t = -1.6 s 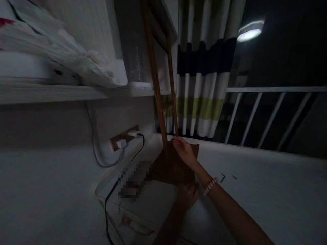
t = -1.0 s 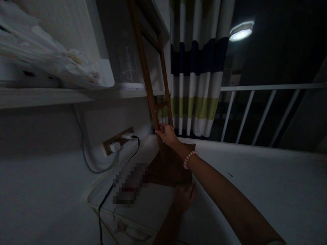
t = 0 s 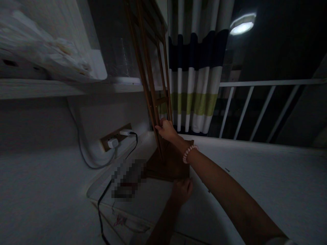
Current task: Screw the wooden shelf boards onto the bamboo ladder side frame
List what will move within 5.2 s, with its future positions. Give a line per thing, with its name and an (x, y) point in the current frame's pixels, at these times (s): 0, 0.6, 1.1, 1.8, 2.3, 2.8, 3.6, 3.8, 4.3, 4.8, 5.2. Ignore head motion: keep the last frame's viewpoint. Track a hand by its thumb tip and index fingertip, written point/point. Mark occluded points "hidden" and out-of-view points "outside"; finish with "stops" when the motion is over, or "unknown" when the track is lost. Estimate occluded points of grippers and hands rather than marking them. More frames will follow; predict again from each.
bamboo ladder side frame: (162, 100) (172, 95) (195, 96) outside (316, 117) (326, 119) outside outside outside outside outside
bamboo ladder side frame: (158, 103) (158, 103) (158, 103) (158, 103) (158, 103) (158, 103) (172, 96) (196, 96) (266, 113) (277, 117) (263, 112)
left hand: (191, 181)/(190, 184) (189, 180)/(189, 184) (187, 179)/(190, 179) (183, 178)/(188, 175) (185, 176)/(185, 174) (159, 145)/(154, 139) (181, 112)/(177, 124) (208, 114)/(199, 130) (290, 148)/(273, 165) (300, 153)/(286, 168) (278, 150)/(267, 160)
right hand: (157, 126)/(158, 125) (170, 127)/(169, 121) (201, 117)/(198, 117) outside outside outside outside outside outside outside outside

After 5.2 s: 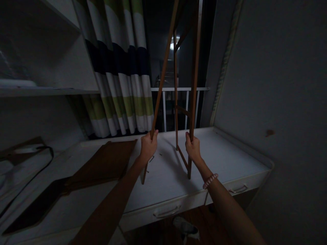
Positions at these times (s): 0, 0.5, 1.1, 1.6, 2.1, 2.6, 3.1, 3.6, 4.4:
bamboo ladder side frame: (183, 111) (181, 110) (181, 109) (179, 110) (166, 108) (175, 111) (180, 112) (173, 111) (165, 110)
bamboo ladder side frame: (156, 111) (143, 112) (129, 109) (134, 111) (144, 112) (135, 115) (125, 113) (130, 110) (125, 110)
left hand: (157, 132)/(155, 140) (145, 131)/(146, 138) (134, 131)/(136, 138) (140, 141)/(141, 149) (149, 143)/(150, 151) (143, 145)/(144, 152) (129, 146)/(131, 153) (132, 145)/(134, 152) (129, 146)/(130, 154)
right hand: (187, 134)/(187, 143) (185, 132)/(185, 141) (183, 130)/(182, 139) (179, 137)/(181, 145) (167, 141)/(167, 149) (174, 141)/(175, 148) (182, 139)/(183, 148) (177, 140)/(175, 145) (175, 143)/(173, 146)

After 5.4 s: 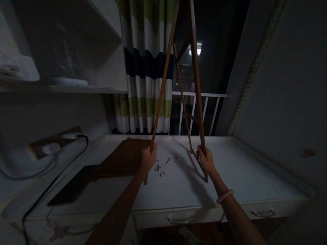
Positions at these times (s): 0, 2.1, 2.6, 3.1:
bamboo ladder side frame: (193, 118) (215, 155) (198, 152) (198, 154)
bamboo ladder side frame: (157, 116) hidden hidden (146, 113)
right hand: (199, 147)/(198, 152) (240, 175)/(241, 179) (221, 165)/(223, 170) (219, 168)/(224, 173)

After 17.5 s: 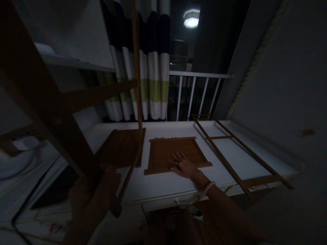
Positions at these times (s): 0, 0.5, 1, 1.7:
bamboo ladder side frame: hidden (136, 95) (138, 91) (145, 93)
right hand: (172, 170)/(169, 161) (175, 164)/(171, 161) stops

